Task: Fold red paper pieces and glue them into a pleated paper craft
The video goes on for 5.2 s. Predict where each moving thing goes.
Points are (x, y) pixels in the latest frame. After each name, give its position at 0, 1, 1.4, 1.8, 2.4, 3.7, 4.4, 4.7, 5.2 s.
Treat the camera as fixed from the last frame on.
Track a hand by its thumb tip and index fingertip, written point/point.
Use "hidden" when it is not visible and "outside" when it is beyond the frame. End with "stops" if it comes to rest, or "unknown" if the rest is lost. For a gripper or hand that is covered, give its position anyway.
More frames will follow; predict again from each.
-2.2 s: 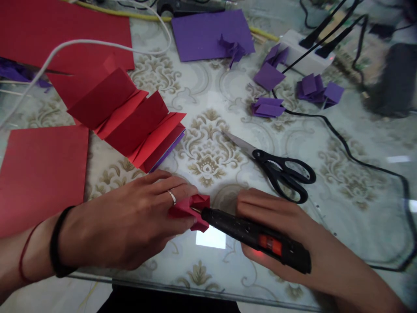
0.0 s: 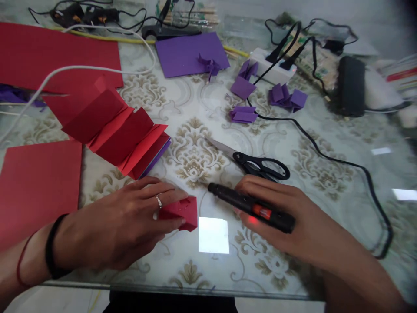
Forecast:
black hot glue gun: (251, 206) (230, 181) (230, 181) (230, 181) (224, 175) (230, 183) (253, 194) (258, 219) (235, 218)
small folded red paper piece: (183, 213) (183, 216) (182, 215) (183, 215) (185, 214) (186, 213) (184, 199) stops
left hand: (160, 227)/(190, 226) (163, 227)/(191, 221) (163, 228)/(182, 228) (165, 227)/(186, 224) (167, 228)/(190, 217) (177, 228)/(186, 216) (171, 214)/(177, 215) (170, 210)/(183, 213) (171, 210)/(180, 213)
right hand: (242, 207)/(244, 215) (205, 216)/(188, 213) (207, 216)/(183, 212) (204, 218)/(184, 213) (212, 209)/(194, 207) (266, 172)/(262, 185) (246, 200)/(242, 190) (226, 219)/(234, 222) (218, 219)/(233, 225)

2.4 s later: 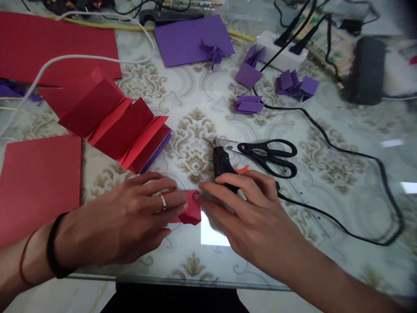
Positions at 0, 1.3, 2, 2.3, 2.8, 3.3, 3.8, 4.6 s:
black hot glue gun: (228, 168) (234, 176) (258, 188) (264, 213) (240, 212) (237, 211) (237, 212) (241, 215)
small folded red paper piece: (188, 209) (188, 208) (186, 194) stops
left hand: (169, 222)/(193, 211) (180, 222)/(188, 210) (173, 208)/(179, 209) (172, 204)/(185, 207) (173, 205)/(182, 207) stops
right hand: (215, 203)/(197, 201) (273, 163)/(268, 178) (251, 193)/(247, 183) (230, 213)/(238, 216) (222, 213)/(237, 219) (221, 214)/(240, 221) (221, 212)/(238, 219) (225, 214)/(242, 222)

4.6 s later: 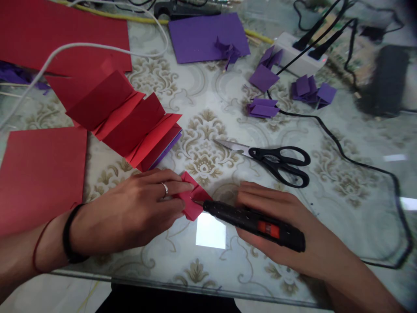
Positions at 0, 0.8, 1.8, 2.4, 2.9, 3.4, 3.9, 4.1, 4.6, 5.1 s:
black hot glue gun: (254, 223) (258, 232) (258, 239) (293, 230) (255, 170) stops
left hand: (176, 206)/(186, 212) (176, 206)/(186, 213) (177, 206)/(183, 212) (179, 207)/(189, 210) (184, 205)/(184, 210) (186, 200)/(192, 205) (187, 204)/(196, 211) (185, 208)/(195, 212) (187, 207)/(200, 206) (189, 206)/(198, 206)
right hand: (234, 221)/(253, 231) (239, 230)/(259, 237) (244, 238)/(254, 245) (253, 228)/(263, 230) (269, 187)/(253, 177) (212, 226)/(193, 214) (211, 225)/(196, 215) (212, 224)/(193, 209) (211, 222)/(196, 203) (212, 214)/(200, 194)

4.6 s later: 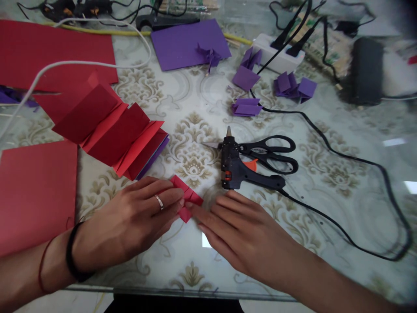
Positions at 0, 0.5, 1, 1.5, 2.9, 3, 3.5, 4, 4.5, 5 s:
small folded red paper piece: (186, 197) (184, 198) (184, 200) (182, 197) (172, 214) (175, 198) (181, 209) (186, 212) (181, 215) (179, 216)
right hand: (202, 224)/(187, 206) (203, 215)/(191, 196) (203, 206)/(192, 189) (206, 198)/(194, 186) (220, 161)/(208, 165) (220, 169)/(206, 179) (196, 208)/(204, 216) (202, 213)/(214, 222) (196, 217)/(205, 215) (192, 220)/(203, 217)

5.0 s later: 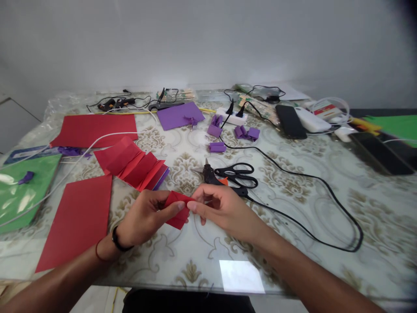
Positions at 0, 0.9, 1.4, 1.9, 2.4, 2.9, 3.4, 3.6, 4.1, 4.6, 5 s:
small folded red paper piece: (179, 210) (181, 209) (181, 211) (178, 209) (183, 197) (183, 198) (183, 200) (183, 202) (184, 202) (182, 215) (179, 209)
left hand: (186, 203)/(185, 214) (182, 197)/(162, 214) (176, 190)/(158, 212) (179, 191)/(175, 202) (182, 201)/(184, 182) (178, 199)/(179, 193) (177, 197)/(177, 188) (178, 195)/(177, 188) (183, 208)/(183, 187) (180, 204)/(182, 194) (178, 200)/(178, 192)
right hand: (184, 207)/(192, 210) (185, 206)/(197, 216) (184, 204)/(199, 216) (187, 200)/(184, 192) (187, 200)/(187, 187) (191, 196)/(189, 186) (190, 203)/(181, 183) (188, 205)/(183, 191) (191, 202)/(183, 193) (189, 219)/(185, 200) (188, 216)/(184, 209)

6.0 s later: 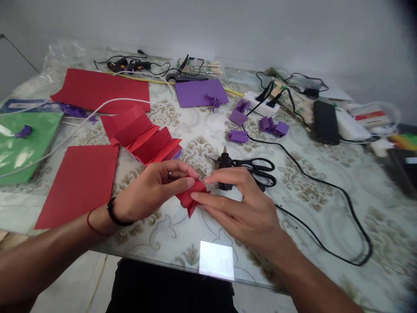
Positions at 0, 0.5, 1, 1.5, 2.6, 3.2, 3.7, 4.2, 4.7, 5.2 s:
small folded red paper piece: (192, 195) (192, 196) (193, 199) (198, 187) (197, 188) (208, 184) (207, 184) (207, 186) (205, 189) (205, 189)
left hand: (197, 179)/(199, 182) (199, 185)/(201, 185) (197, 183)/(200, 184) (200, 186)/(198, 170) (199, 191)/(204, 179) (205, 197)/(200, 172) (202, 194)/(201, 185) (200, 188)/(198, 189) (200, 188)/(199, 187) (201, 198)/(202, 190)
right hand: (204, 197)/(192, 198) (205, 201)/(196, 205) (204, 203)/(200, 204) (209, 189)/(215, 189) (208, 194)/(207, 198) (207, 187)/(212, 187) (205, 190)/(200, 189) (203, 193)/(198, 190) (201, 195)/(196, 194) (202, 194)/(198, 194)

